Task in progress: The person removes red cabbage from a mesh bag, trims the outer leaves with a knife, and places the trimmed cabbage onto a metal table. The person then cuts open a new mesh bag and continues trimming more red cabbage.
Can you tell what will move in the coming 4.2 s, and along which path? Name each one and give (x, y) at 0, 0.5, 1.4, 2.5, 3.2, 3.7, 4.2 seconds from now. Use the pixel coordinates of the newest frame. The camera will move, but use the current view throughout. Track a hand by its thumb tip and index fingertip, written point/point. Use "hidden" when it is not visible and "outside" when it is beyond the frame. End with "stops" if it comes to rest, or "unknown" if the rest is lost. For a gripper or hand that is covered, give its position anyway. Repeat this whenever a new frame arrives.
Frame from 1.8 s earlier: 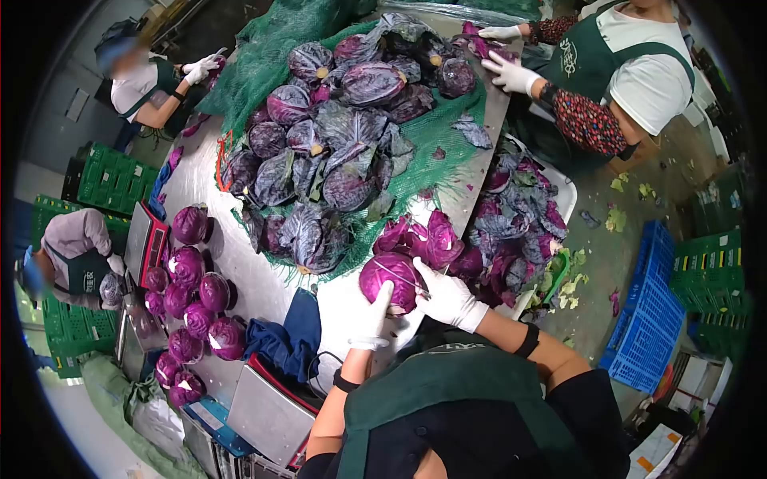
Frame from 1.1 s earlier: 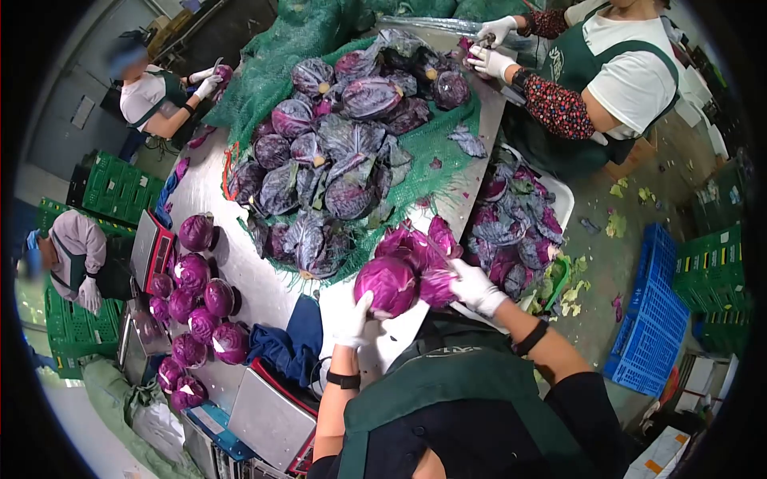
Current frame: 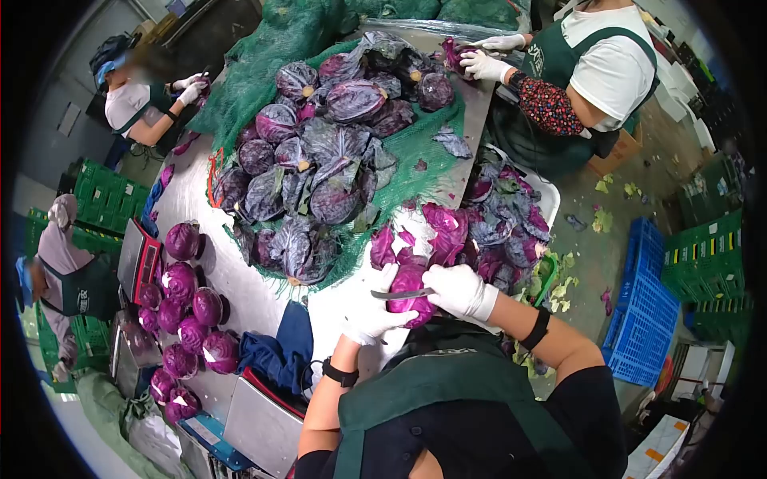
red cabbage: (407, 296) (390, 296) (377, 293) (312, 303) (316, 312) (382, 287) (400, 270)
knife with wooden handle: (405, 293) (400, 286) (391, 274) (475, 231) (375, 271) hidden hidden
left hand: (414, 315)/(392, 267) (400, 320)/(369, 275) (391, 305)/(351, 283) (289, 319)/(318, 290) (289, 326)/(322, 298) (404, 289)/(388, 270) (428, 282)/(403, 255)
right hand: (429, 291)/(433, 282) (404, 274)/(404, 266) (401, 285)/(404, 270) (470, 252)/(475, 253) (374, 290)/(363, 268) (379, 275)/(384, 255) (384, 265)/(378, 249)

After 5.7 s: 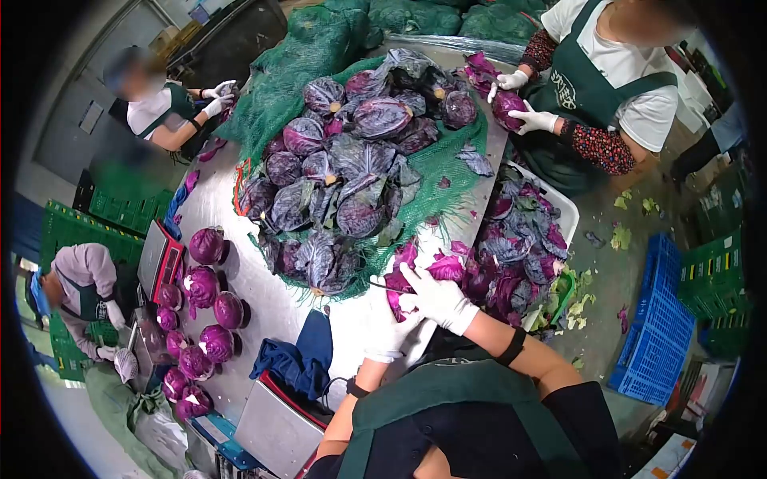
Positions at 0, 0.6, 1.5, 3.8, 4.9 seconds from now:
red cabbage: (404, 296) (395, 314) (211, 381) (210, 421) (210, 421)
red cabbage: (326, 261) (326, 261) (326, 261) (440, 309) (428, 303)
knife with wooden handle: (394, 289) (453, 236) (507, 254) hidden (450, 297)
left hand: (424, 313)/(382, 278) (398, 351)/(370, 308) (205, 394)/(212, 375) (450, 334)/(421, 294) (442, 328)/(405, 287)
right hand: (408, 300)/(403, 280) (455, 249)/(457, 241) (497, 238)/(494, 226) (489, 242)/(488, 234) (461, 313)/(462, 309)

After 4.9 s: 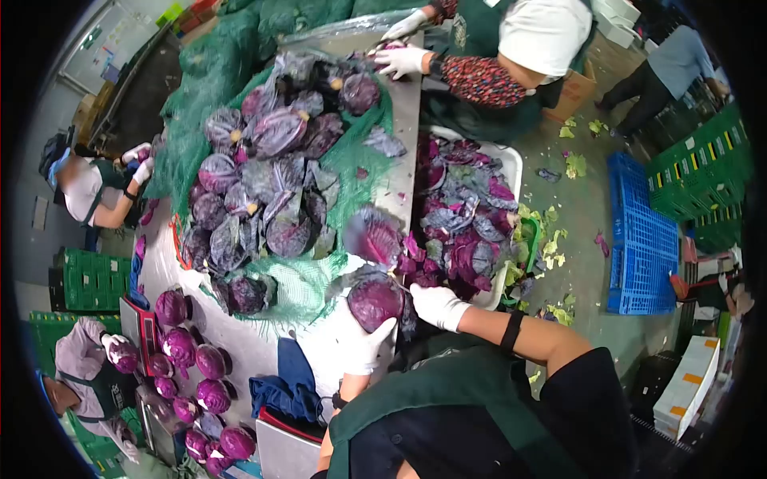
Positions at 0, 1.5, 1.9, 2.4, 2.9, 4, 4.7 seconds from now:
red cabbage: (375, 304) (373, 326) (347, 321) (344, 298) (357, 290) (355, 310) (336, 320)
knife with wooden handle: (401, 287) (384, 244) (392, 237) (338, 287) (355, 239) (389, 245) (401, 257)
left hand: (397, 324)/(348, 295) (383, 360)/(350, 326) (338, 339)/(309, 326) (353, 310)/(312, 289) (365, 309)/(325, 277) (361, 338)/(321, 296) (336, 333)/(310, 311)
right hand: (418, 299)/(418, 295) (391, 259)/(388, 256) (413, 243)/(410, 235) (351, 299)/(341, 277) (358, 255)/(360, 256) (397, 269)/(408, 264) (388, 276)/(389, 259)

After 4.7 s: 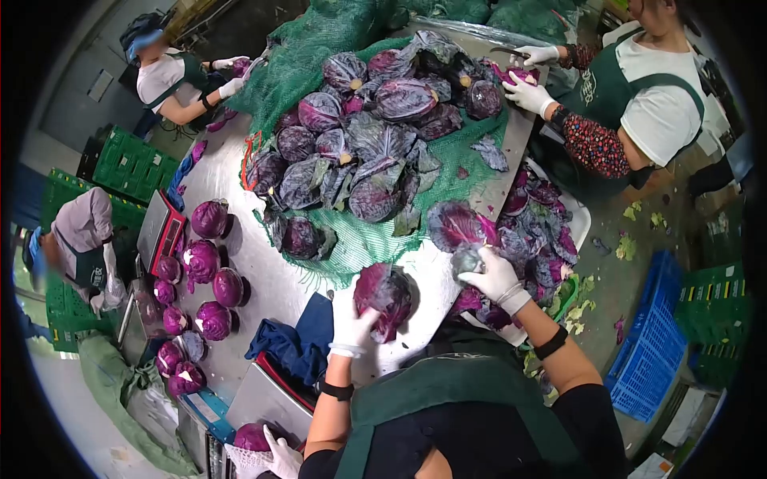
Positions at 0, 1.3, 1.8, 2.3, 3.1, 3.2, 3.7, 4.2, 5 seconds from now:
red cabbage: (382, 298) (391, 298) (342, 306) (371, 304) (373, 300) (367, 308) (376, 304) (370, 325) (368, 283)
knife with wooden handle: (478, 263) (387, 284) (478, 262) (398, 284) (399, 246) (415, 254) (385, 278) (363, 287) (410, 274)
left hand: (387, 310)/(369, 280) (410, 317)/(369, 282) (339, 306)/(351, 287) (344, 316)/(362, 309) (386, 313)/(351, 285) (377, 331)/(348, 294) (393, 333)/(346, 291) (387, 345)/(344, 311) (392, 309)/(334, 284)
right hand: (460, 276)/(465, 261) (399, 307)/(406, 276) (481, 268)/(490, 266) (399, 295)/(390, 278) (405, 254)/(401, 260) (423, 253)/(419, 259) (386, 283)/(389, 278) (366, 301)/(355, 283) (404, 287)/(397, 275)

